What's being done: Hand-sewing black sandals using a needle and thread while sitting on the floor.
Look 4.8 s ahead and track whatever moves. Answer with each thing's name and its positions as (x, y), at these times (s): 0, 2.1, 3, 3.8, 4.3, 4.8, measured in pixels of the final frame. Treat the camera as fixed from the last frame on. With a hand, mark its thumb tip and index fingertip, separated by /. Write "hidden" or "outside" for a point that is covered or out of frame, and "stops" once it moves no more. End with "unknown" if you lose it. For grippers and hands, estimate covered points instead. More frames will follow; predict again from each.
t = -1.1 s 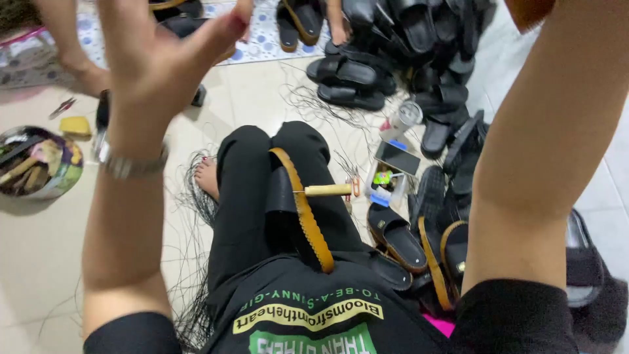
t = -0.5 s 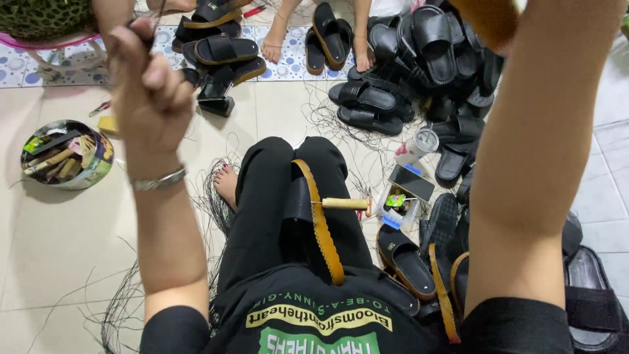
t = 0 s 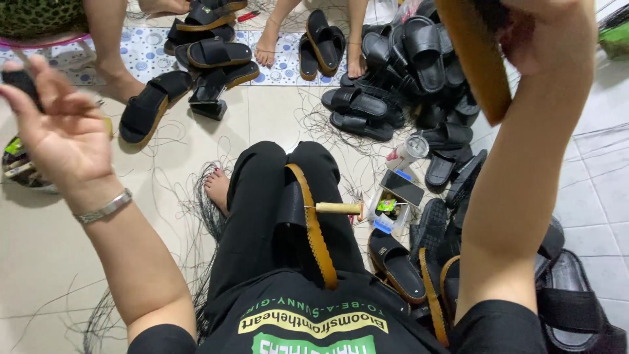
black sandal with tan sole: hidden (519, 295) (473, 264) stops
black sandal with tan sole: (307, 222) (307, 222) (307, 222) (311, 230) stops
wooden-handled sewing awl: (337, 207) (337, 207) (337, 207) (330, 218) (365, 235) (373, 239)
left hand: (7, 95)/(15, 67) (78, 217)/(83, 213) (265, 288)/(271, 278) (305, 263)/(304, 259) (238, 278)/(233, 269) (253, 271)/(250, 264)

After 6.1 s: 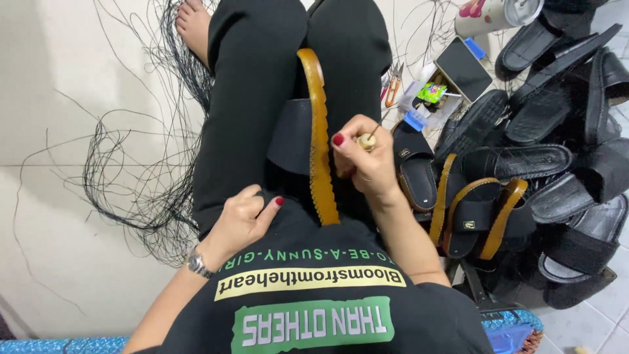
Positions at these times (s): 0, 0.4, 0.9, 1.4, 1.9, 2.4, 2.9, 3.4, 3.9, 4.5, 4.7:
black sandal with tan sole: (309, 140) (309, 140) (313, 138) (318, 138) (314, 136) (314, 136) (316, 150) (324, 130) stops
wooden-handled sewing awl: (367, 141) (382, 142) (363, 143) (355, 141) (350, 139) (330, 167) (365, 155) (380, 153) (390, 156) (589, 138) (378, 154)
black sewing thread: (331, 144) (350, 139) (356, 126) (356, 126) (270, 176) (283, 180) (309, 164) (338, 145) (358, 141) (354, 134) (352, 132)
left hand: (278, 202)/(251, 224) (152, 174)/(133, 179) (311, 190)/(292, 110) (330, 175)/(301, 124) (253, 193)/(242, 192) (277, 190)/(278, 192) (297, 183)/(294, 180) (236, 171)/(235, 157) (246, 174)/(238, 161) (177, 168)/(161, 154) (266, 184)/(259, 175)
right hand: (339, 137)/(342, 145) (395, 157)/(377, 125) (361, 154)/(335, 132) (363, 162)/(337, 128) (348, 146)/(340, 125) (317, 164)/(315, 143) (378, 170)/(352, 147) (349, 163)/(354, 155) (379, 155)/(368, 133) (557, 118)/(572, 101) (357, 150)/(356, 119)

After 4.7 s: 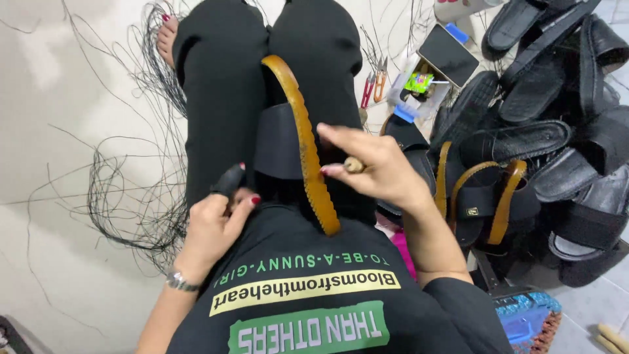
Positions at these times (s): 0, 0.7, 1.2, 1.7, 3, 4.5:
wooden-handled sewing awl: (353, 165) (359, 118) (343, 144) (343, 143) hidden (370, 174)
black sewing thread: (326, 145) (318, 137) hidden hidden (265, 190) (316, 160)
left hand: (251, 201)/(243, 193) (272, 202)/(250, 225) (138, 164)/(119, 172) (301, 190)/(277, 120) (257, 213)/(265, 202) (232, 195)/(226, 183)
right hand: (333, 162)/(328, 132) (323, 117)/(327, 122) (351, 151)/(325, 128) (348, 156)/(311, 136) (306, 164)/(290, 154) (341, 187)/(339, 186)

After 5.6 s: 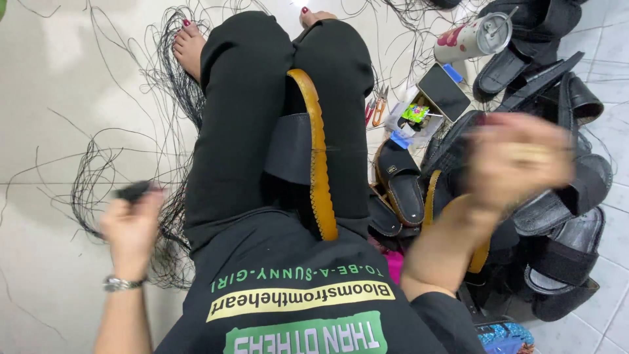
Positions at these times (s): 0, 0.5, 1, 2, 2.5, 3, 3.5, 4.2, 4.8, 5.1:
black sandal with tan sole: (307, 152) (307, 152) (307, 152) (306, 152) (302, 154) (307, 164) (298, 164) (303, 163) (298, 170) (304, 164)
wooden-handled sewing awl: (526, 153) (355, 160) (353, 142) (356, 150) (344, 156) (362, 171) (386, 189) (332, 153) (368, 179) (388, 194)
black sewing thread: (344, 149) hidden hidden (347, 132) (347, 132) hidden hidden hidden hidden hidden
left hand: (160, 197)/(151, 188) (259, 212)/(246, 214) (271, 210)/(243, 230) (306, 203)/(291, 123) (316, 194)/(293, 128) (315, 191)/(291, 129) (247, 225)/(255, 215) (295, 185)/(286, 186) (280, 199)/(272, 203) (252, 207)/(253, 194)
right hand: (513, 132)/(497, 122) (333, 164)/(335, 136) (323, 141)/(324, 147) (357, 162)/(329, 141) (349, 174)/(324, 142) (338, 155)/(310, 141) (298, 205)/(280, 179) (336, 160)/(332, 155) (340, 174)/(316, 158) (400, 221)/(366, 179)

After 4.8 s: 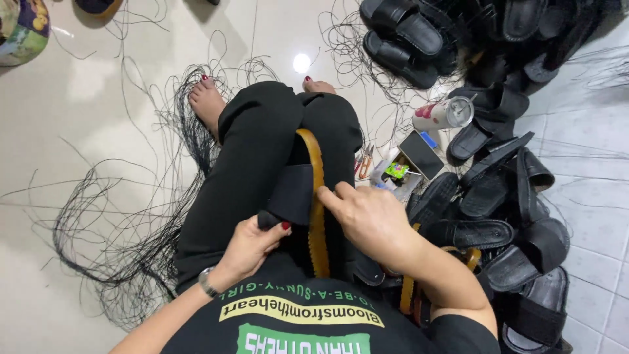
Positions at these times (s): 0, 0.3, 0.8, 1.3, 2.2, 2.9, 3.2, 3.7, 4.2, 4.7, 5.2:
black sandal with tan sole: (306, 200) (311, 196) (311, 196) (311, 196) (311, 196) (311, 196) (311, 196) (311, 196) (321, 198) (326, 196) (324, 191)
wooden-handled sewing awl: (367, 204) (384, 217) (375, 206) (374, 204) hidden (368, 194) (362, 191) (359, 184) hidden hidden hidden
black sewing thread: hidden hidden hidden (331, 206) hidden (338, 185) hidden hidden hidden hidden hidden
left hand: (287, 224)/(281, 225) (261, 230)/(263, 219) (243, 216)/(238, 204) (249, 217)/(245, 204) (134, 234)/(131, 217) (272, 230)/(264, 210) (275, 265)/(246, 278) (170, 208)/(141, 197) (319, 231)/(317, 164) (328, 228)/(321, 162) (250, 251)/(254, 241)
right hand: (344, 200)/(325, 186) (393, 241)/(366, 203) (345, 218)/(346, 216) (344, 214)/(345, 210) (528, 170)/(525, 170) (343, 187)/(345, 190) (340, 184)/(342, 188) (357, 195)/(337, 174) (361, 199)/(338, 177) (354, 187)/(345, 183) (353, 190)/(351, 184)

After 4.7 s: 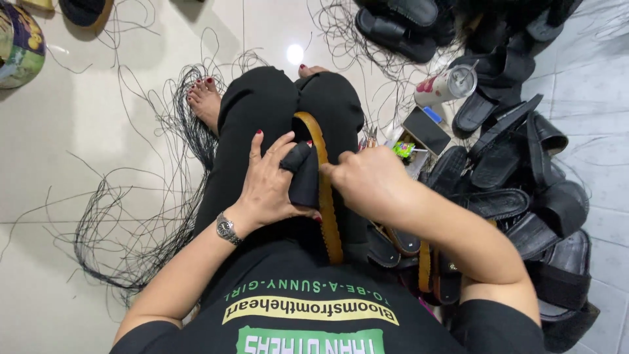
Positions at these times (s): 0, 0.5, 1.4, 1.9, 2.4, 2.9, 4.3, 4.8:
black sandal with tan sole: (314, 184) (309, 179) stops
wooden-handled sewing awl: hidden hidden (327, 155) (359, 186) (359, 191) hidden (340, 170) (339, 168)
black sewing thread: hidden hidden hidden (325, 178) (331, 173) (336, 161) hidden hidden
left hand: (322, 216)/(306, 148) (242, 248)/(245, 237) (290, 203)/(283, 201) (235, 218)/(237, 206) (249, 220)/(245, 204) (167, 215)/(152, 208) (276, 218)/(236, 131) (304, 218)/(289, 145)
right hand: (343, 171)/(333, 167) (340, 175)/(338, 170) (330, 162)/(321, 154) (359, 196)/(356, 186) (361, 184)/(347, 168) (590, 161)/(595, 170) (347, 179)/(319, 161) (348, 171)/(326, 162)

